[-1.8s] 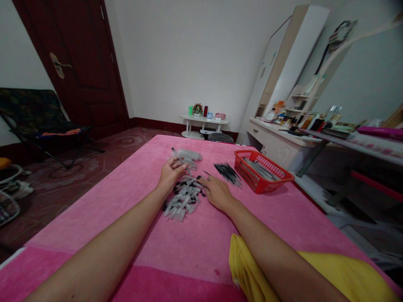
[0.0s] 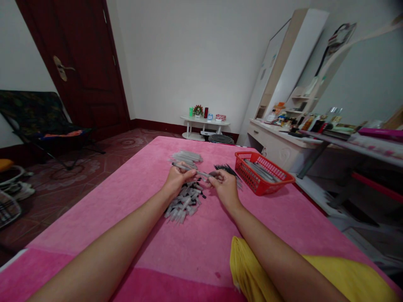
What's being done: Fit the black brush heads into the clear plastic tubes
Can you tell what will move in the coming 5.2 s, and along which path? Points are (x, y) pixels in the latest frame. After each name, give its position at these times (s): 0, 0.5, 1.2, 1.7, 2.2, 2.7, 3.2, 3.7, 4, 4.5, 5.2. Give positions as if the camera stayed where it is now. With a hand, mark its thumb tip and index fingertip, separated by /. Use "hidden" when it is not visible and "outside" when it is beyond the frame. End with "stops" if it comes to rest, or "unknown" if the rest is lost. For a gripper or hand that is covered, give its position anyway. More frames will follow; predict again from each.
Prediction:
clear plastic tube: (188, 169) (192, 170) (266, 162) hidden hidden hidden hidden hidden hidden hidden hidden
clear and black tip piece: (211, 174) (210, 177) (274, 162) hidden hidden hidden hidden hidden hidden hidden hidden
thin black brush insert: (209, 176) (209, 176) (209, 176) (209, 176) (211, 180) (209, 178) (208, 177) (203, 178) (195, 171) hidden hidden
clear plastic tube: hidden hidden hidden (184, 173) (186, 173) (186, 173) (186, 174) (188, 177) (183, 170) (175, 162) (185, 172)
clear and black tip piece: hidden hidden hidden hidden hidden hidden hidden hidden hidden (205, 187) (210, 178)
left hand: (197, 171)/(191, 170) (202, 174)/(194, 171) (179, 174)/(186, 167) (181, 177)/(186, 174) (180, 176)/(184, 174) (180, 176)/(184, 174) (180, 176)/(185, 174) (184, 177)/(189, 175) (178, 173)/(183, 170) (177, 167)/(178, 164) (183, 175)/(190, 172)
right hand: (209, 178)/(210, 176) (206, 179)/(208, 182) (266, 162)/(270, 162) (220, 184)/(215, 179) (222, 185)/(219, 183) (221, 182)/(220, 181) (222, 180)/(219, 178) (216, 178)/(213, 176) (212, 178)/(213, 169) (202, 192)/(203, 190) (210, 181)/(206, 180)

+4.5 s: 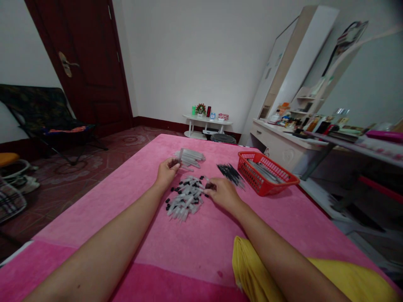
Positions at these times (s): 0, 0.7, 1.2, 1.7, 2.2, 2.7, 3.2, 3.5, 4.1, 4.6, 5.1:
clear plastic tube: (179, 159) (189, 170) (192, 173) (195, 175) (196, 176) (196, 175) (196, 176) (196, 176) (196, 177) (188, 169) (186, 167)
clear and black tip piece: (208, 186) (214, 177) (216, 175) (214, 175) (214, 176) (215, 176) (214, 176) (214, 176) (214, 177) (209, 175) (210, 176)
left hand: (180, 165)/(182, 162) (186, 173)/(193, 170) (190, 175)/(196, 173) (192, 176)/(197, 174) (195, 177)/(198, 175) (194, 177)/(198, 176) (194, 177)/(199, 175) (194, 177)/(199, 176) (194, 177)/(199, 177) (188, 169)/(192, 166) (188, 166)/(190, 163)
right hand: (206, 191)/(206, 189) (214, 180)/(209, 178) (214, 178)/(213, 176) (213, 179)/(211, 178) (214, 178)/(213, 178) (215, 176)/(214, 180) (213, 177)/(214, 180) (213, 177)/(214, 181) (213, 178)/(214, 182) (210, 180)/(207, 173) (212, 181)/(209, 175)

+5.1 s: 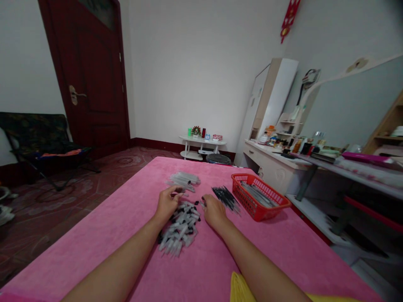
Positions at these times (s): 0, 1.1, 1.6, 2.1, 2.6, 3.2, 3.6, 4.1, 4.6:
clear plastic tube: (179, 194) (173, 183) (171, 186) (174, 188) (177, 190) (181, 193) stops
clear and black tip piece: (204, 202) (208, 196) (201, 194) (198, 196) (198, 198) (200, 197) (199, 203) (202, 193) (202, 194)
left hand: (182, 193)/(184, 190) (180, 189)/(174, 177) (179, 187)/(177, 185) (182, 189)/(179, 187) (185, 191)/(182, 189) (189, 194)/(182, 194) (192, 197)/(185, 194) (185, 189)/(183, 189) (187, 189)/(185, 190)
right hand: (206, 208)/(202, 200) (208, 198)/(204, 194) (198, 199)/(199, 195) (196, 204)/(195, 196) (195, 203)/(194, 201) (200, 200)/(197, 201) (199, 199)/(200, 207) (198, 196)/(198, 193) (200, 195)/(197, 195)

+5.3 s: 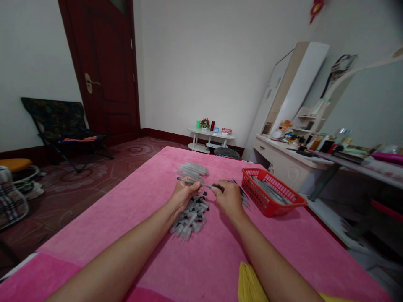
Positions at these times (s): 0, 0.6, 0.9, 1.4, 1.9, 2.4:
clear plastic tube: (196, 183) (209, 176) (270, 167) hidden hidden hidden
clear and black tip piece: (216, 187) (226, 182) (284, 172) hidden hidden hidden
left hand: (202, 183)/(196, 183) (205, 179)/(203, 181) (192, 172)/(192, 179) (188, 175)/(187, 174) (198, 162)/(199, 160) (206, 166)/(203, 163)
right hand: (213, 187)/(211, 190) (221, 181)/(222, 185) (272, 170)/(276, 174) (238, 178)/(237, 178) (222, 192)/(220, 194) (216, 193)/(214, 196)

